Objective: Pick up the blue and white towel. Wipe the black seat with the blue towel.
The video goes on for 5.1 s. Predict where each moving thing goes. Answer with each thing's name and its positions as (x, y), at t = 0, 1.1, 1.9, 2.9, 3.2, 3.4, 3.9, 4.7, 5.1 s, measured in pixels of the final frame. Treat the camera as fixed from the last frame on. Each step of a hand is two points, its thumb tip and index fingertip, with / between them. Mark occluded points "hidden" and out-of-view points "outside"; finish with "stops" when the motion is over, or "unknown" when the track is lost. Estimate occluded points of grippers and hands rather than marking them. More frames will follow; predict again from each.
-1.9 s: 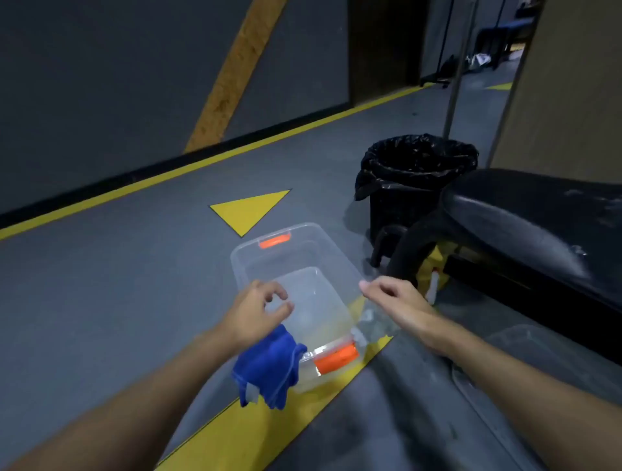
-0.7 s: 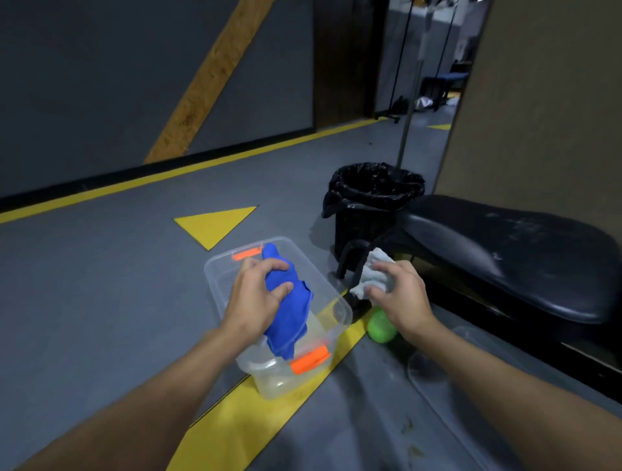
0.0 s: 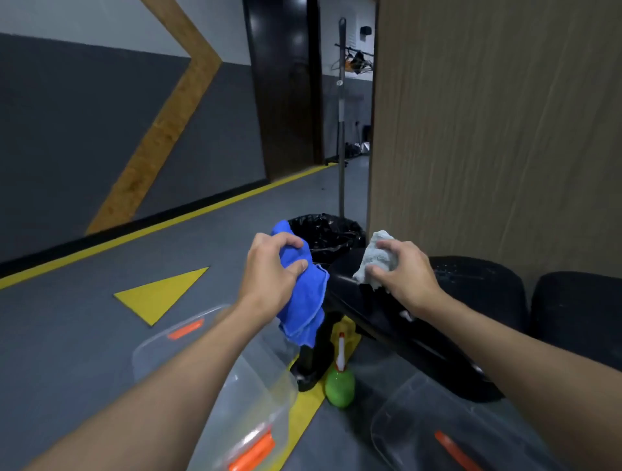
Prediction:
blue towel: (302, 289) (380, 244) (392, 283) (398, 285) (397, 293) (411, 276) (424, 271) (435, 273) (445, 273)
small white cloth: (376, 258) (344, 258) (370, 258) (366, 258) (353, 253) stops
left hand: (303, 261)/(303, 247) (360, 218)/(359, 206) (375, 253)/(383, 250) (375, 254)/(382, 248) (380, 255)/(381, 248) (383, 261)/(384, 252) (387, 266)/(392, 260) (393, 269)/(399, 265) (390, 265)/(398, 265)
right hand: (366, 267)/(374, 242) (400, 239)/(403, 215) (377, 292)/(385, 267) (386, 282)/(396, 266) (376, 300)/(389, 272) (395, 274)/(404, 257) (408, 267)/(412, 252) (422, 266)/(425, 251) (434, 267)/(436, 253)

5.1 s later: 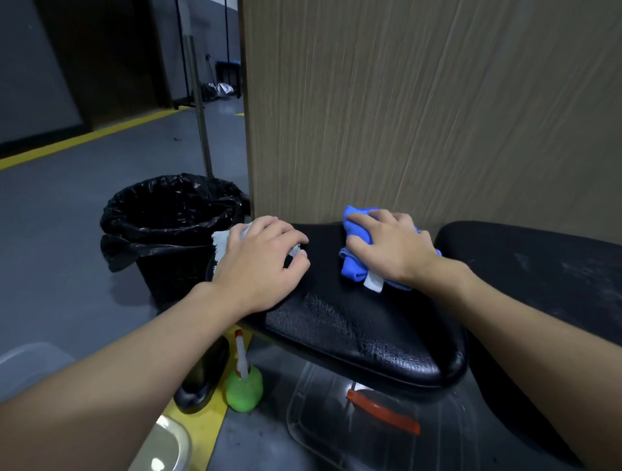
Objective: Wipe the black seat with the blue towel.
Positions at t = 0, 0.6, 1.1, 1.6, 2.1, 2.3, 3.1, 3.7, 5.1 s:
blue towel: (371, 248) (390, 287) (378, 241) (322, 247) (382, 256) (323, 271) (357, 310) (306, 303) (418, 346)
small white cloth: (248, 244) (248, 244) (266, 239) (265, 237) (260, 239) (258, 238) (265, 247) (260, 235) (242, 248)
left hand: (302, 248)/(308, 242) (296, 249)/(297, 229) (278, 249)/(282, 235) (273, 250)/(279, 235) (273, 248)/(280, 238) (271, 247)/(279, 238) (263, 241)/(260, 247) (250, 245)/(266, 241) (334, 274)/(333, 249)
right hand: (351, 239)/(348, 219) (371, 278)/(365, 244) (360, 225)/(358, 205) (307, 238)/(296, 213) (357, 248)/(357, 222) (285, 270)/(289, 236) (293, 333)/(323, 280) (261, 359)/(268, 288) (390, 358)/(420, 317)

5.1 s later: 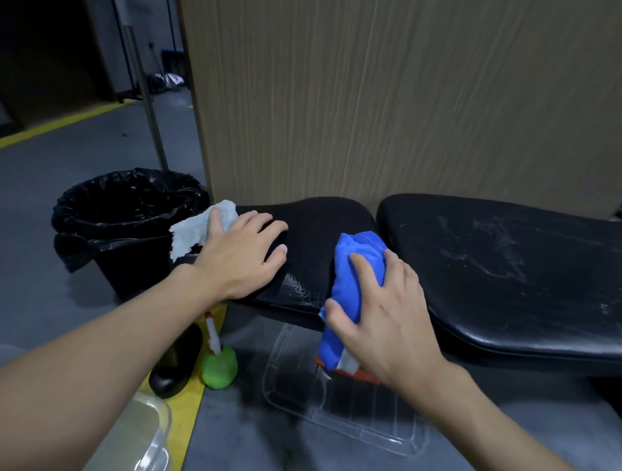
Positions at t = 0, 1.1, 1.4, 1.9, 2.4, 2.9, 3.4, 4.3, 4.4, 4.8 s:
blue towel: (355, 291) (345, 219) (339, 210) (274, 214) (316, 222) (394, 229) (434, 268) (424, 227) (445, 244) (502, 295)
left hand: (284, 242)/(284, 224) (267, 222)/(263, 213) (265, 219)/(257, 208) (256, 213)/(239, 185) (284, 214)/(281, 193) (350, 192)/(343, 185) (376, 231)/(378, 216) (391, 236)/(384, 228) (391, 236)/(385, 228) (405, 247)/(399, 233)
right hand: (331, 302)/(357, 270) (333, 216)/(341, 194) (324, 210)/(317, 188) (258, 212)/(237, 192) (302, 232)/(288, 202) (391, 232)/(378, 194) (406, 275)/(395, 235) (406, 231)/(398, 211) (427, 248)/(410, 223) (475, 295)/(449, 257)

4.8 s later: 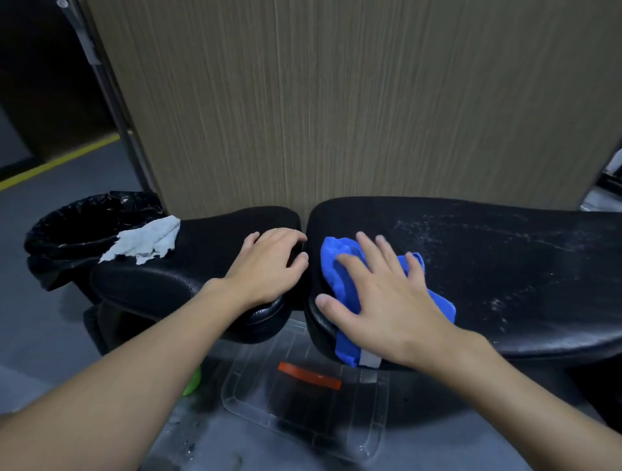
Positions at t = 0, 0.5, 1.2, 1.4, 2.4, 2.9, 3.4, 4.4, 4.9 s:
blue towel: (369, 294) (368, 227) (377, 235) (391, 268) (389, 209) (418, 253) (449, 297) (421, 194) (415, 237)
left hand: (304, 252)/(307, 238) (321, 251)/(316, 227) (321, 252)/(316, 229) (319, 253)/(316, 233) (358, 248)/(351, 230) (356, 251)/(350, 232) (348, 255)/(359, 241) (340, 256)/(359, 241) (339, 251)/(352, 237)
right hand: (326, 296)/(334, 259) (340, 224)/(342, 205) (348, 234)/(350, 213) (354, 270)/(355, 239) (374, 207)/(375, 196) (390, 260)/(384, 232) (412, 273)/(409, 221) (427, 211)/(448, 190) (376, 235)/(367, 217)

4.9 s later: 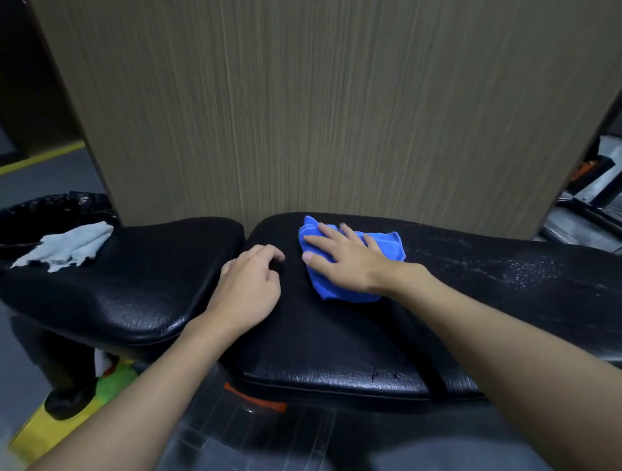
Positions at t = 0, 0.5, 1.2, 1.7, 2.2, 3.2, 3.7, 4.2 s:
blue towel: (348, 259) (360, 276) (381, 303) (374, 231) (406, 297) (397, 232) (419, 263) (483, 334)
left hand: (265, 270)/(283, 255) (273, 272)/(288, 262) (301, 278)/(307, 256) (340, 282)/(332, 251) (338, 280)/(331, 252) (350, 270)/(346, 252) (348, 274)/(346, 254) (376, 286)/(369, 261)
right hand: (305, 255)/(304, 235) (320, 280)/(316, 249) (349, 300)/(335, 264) (354, 222)/(351, 208) (371, 292)/(360, 259) (378, 223)/(374, 209) (393, 259)/(381, 237) (458, 328)/(418, 286)

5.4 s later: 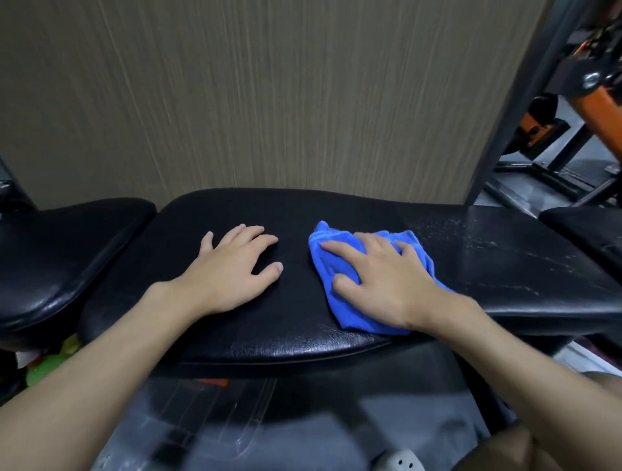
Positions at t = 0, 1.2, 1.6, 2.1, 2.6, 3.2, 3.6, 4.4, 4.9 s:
blue towel: (371, 279) (390, 244) (404, 290) (392, 216) (420, 251) (431, 249) (421, 215) (459, 262) (449, 215)
left hand: (280, 262)/(277, 235) (328, 264)/(319, 236) (329, 260)/(328, 235) (348, 260)/(340, 232) (348, 260)/(340, 233) (373, 256)/(370, 231) (378, 259)/(376, 231) (403, 252)/(396, 226) (411, 259)/(402, 228)
right hand: (337, 274)/(323, 241) (360, 249)/(358, 223) (379, 292)/(372, 249) (378, 212)/(375, 197) (398, 251)/(391, 229) (410, 245)/(402, 222) (407, 210)/(403, 195) (437, 256)/(429, 228) (435, 209)/(430, 195)

